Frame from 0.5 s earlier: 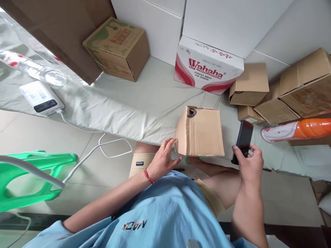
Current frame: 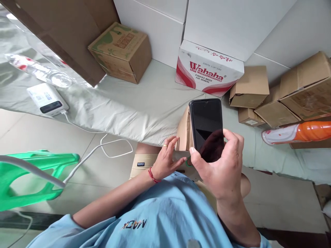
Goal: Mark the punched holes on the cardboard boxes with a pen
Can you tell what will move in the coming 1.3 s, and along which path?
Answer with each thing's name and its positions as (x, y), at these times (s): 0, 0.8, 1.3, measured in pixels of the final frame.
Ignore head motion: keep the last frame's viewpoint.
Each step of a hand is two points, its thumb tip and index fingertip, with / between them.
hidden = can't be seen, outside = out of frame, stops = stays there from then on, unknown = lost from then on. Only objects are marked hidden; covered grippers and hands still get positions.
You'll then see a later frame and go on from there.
black smartphone: (207, 129) (238, 148) (236, 150)
plain brown cardboard box: (185, 131) (185, 131) (203, 131)
left hand: (185, 157)/(181, 137) (169, 146)/(173, 142) (181, 131)/(181, 121)
right hand: (191, 147)/(217, 130) (229, 151)/(242, 151) (209, 155)/(213, 143)

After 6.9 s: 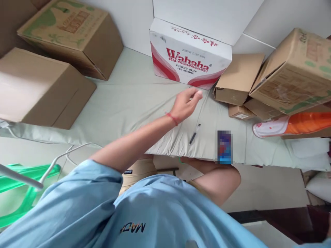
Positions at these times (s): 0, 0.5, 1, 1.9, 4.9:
green-printed coconut cardboard box: hidden (308, 78) (169, 127) (160, 123) (185, 165)
clear pen with black tip: (194, 134) (194, 134) (194, 134) (216, 141) hidden
left hand: (203, 91)/(201, 101) (289, 81)/(263, 119) (123, 171)/(136, 147) (135, 153)/(137, 132) (155, 181)/(159, 147)

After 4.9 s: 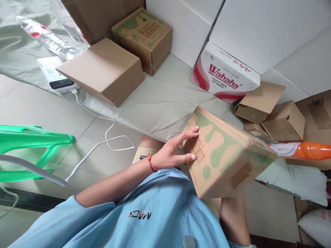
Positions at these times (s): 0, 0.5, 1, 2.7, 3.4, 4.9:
green-printed coconut cardboard box: (225, 153) (230, 150) (206, 141) (192, 130) (204, 132) (202, 126)
clear pen with black tip: hidden hidden hidden hidden (239, 136) (200, 138)
left hand: (197, 161)/(201, 137) (213, 169)/(217, 150) (180, 138)/(191, 139) (166, 138)/(166, 144) (184, 145)/(180, 126) (184, 149)/(182, 123)

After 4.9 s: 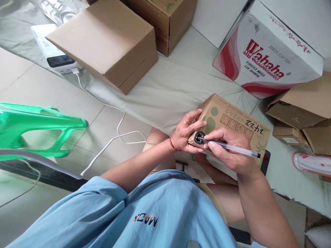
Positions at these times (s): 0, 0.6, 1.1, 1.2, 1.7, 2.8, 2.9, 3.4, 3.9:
green-printed coconut cardboard box: (233, 130) (233, 129) (232, 129) (231, 129) (232, 129) (231, 128) (231, 128) (228, 131) (226, 128)
clear pen with black tip: (230, 147) (230, 146) (237, 145) (237, 145) (240, 147) (229, 151) (229, 151) (310, 178) hidden
left hand: (203, 155)/(205, 123) (203, 154)/(205, 123) (201, 154)/(204, 123) (201, 155)/(205, 123) (201, 155)/(205, 123) (201, 154)/(205, 123) (201, 154)/(205, 123) (200, 152)/(205, 119) (202, 150)/(206, 114)
right hand: (207, 143)/(204, 141) (208, 140)/(205, 139) (215, 137)/(212, 139) (214, 138)/(212, 139) (217, 140)/(214, 143) (206, 145)/(203, 146) (206, 146)/(204, 147) (306, 157)/(295, 150) unknown

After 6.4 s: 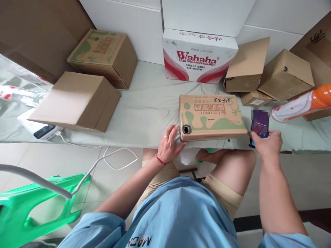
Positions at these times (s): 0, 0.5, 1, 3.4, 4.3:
black smartphone: hidden (248, 123) (246, 117) stops
green-printed coconut cardboard box: (212, 117) (210, 118) (201, 118) (91, 12) (136, 12)
left hand: (185, 142)/(177, 126) (183, 158)/(181, 163) (195, 155)/(192, 141) (169, 129)/(165, 115) (167, 133)/(165, 118)

